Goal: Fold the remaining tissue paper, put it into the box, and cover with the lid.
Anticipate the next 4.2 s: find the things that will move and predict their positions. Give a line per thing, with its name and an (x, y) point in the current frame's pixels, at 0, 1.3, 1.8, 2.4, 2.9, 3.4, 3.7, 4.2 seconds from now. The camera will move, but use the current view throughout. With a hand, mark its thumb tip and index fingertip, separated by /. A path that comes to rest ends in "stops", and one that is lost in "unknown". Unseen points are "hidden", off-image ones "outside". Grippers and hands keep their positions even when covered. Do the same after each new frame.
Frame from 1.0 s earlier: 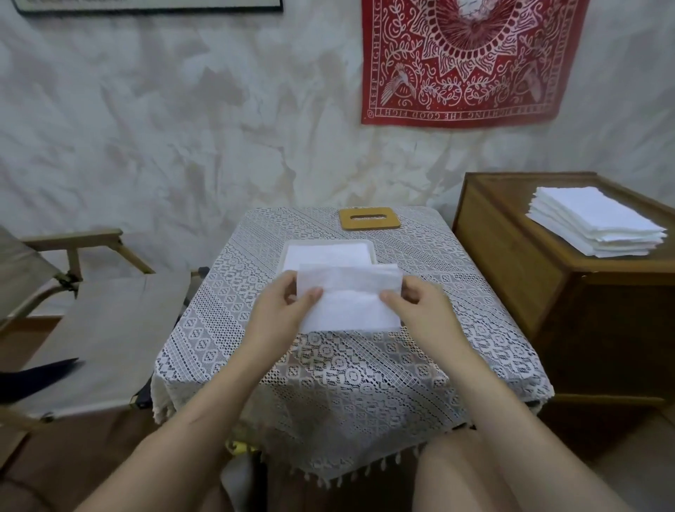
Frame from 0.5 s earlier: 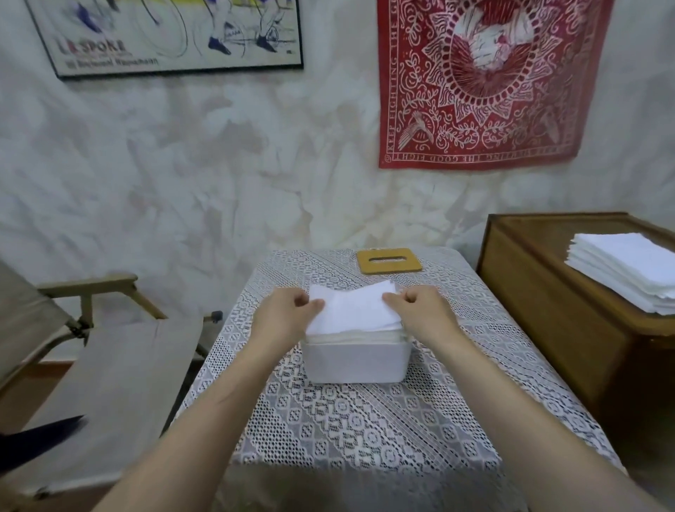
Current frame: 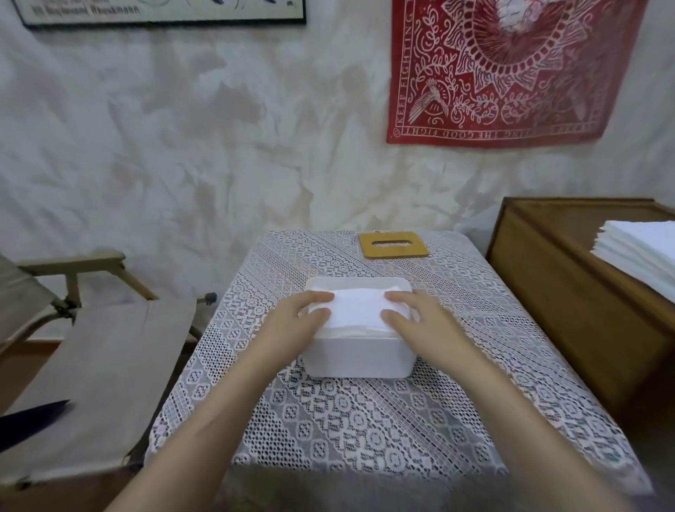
yellow wooden slotted lid: (392, 245) (392, 240) (391, 243) (372, 228) (370, 283) (371, 311) stops
left hand: (325, 307)/(334, 293) (369, 239)/(365, 233) (386, 255)/(371, 250) (351, 240)/(343, 223) (336, 309)/(328, 276) (338, 338)/(327, 303) (337, 341)/(328, 307) (337, 340)/(329, 314)
right hand: (384, 310)/(383, 290) (414, 240)/(413, 237) (401, 253)/(407, 240) (392, 238)/(399, 225) (401, 302)/(410, 276) (402, 335)/(410, 308) (403, 340)/(410, 311) (403, 339)/(409, 319)

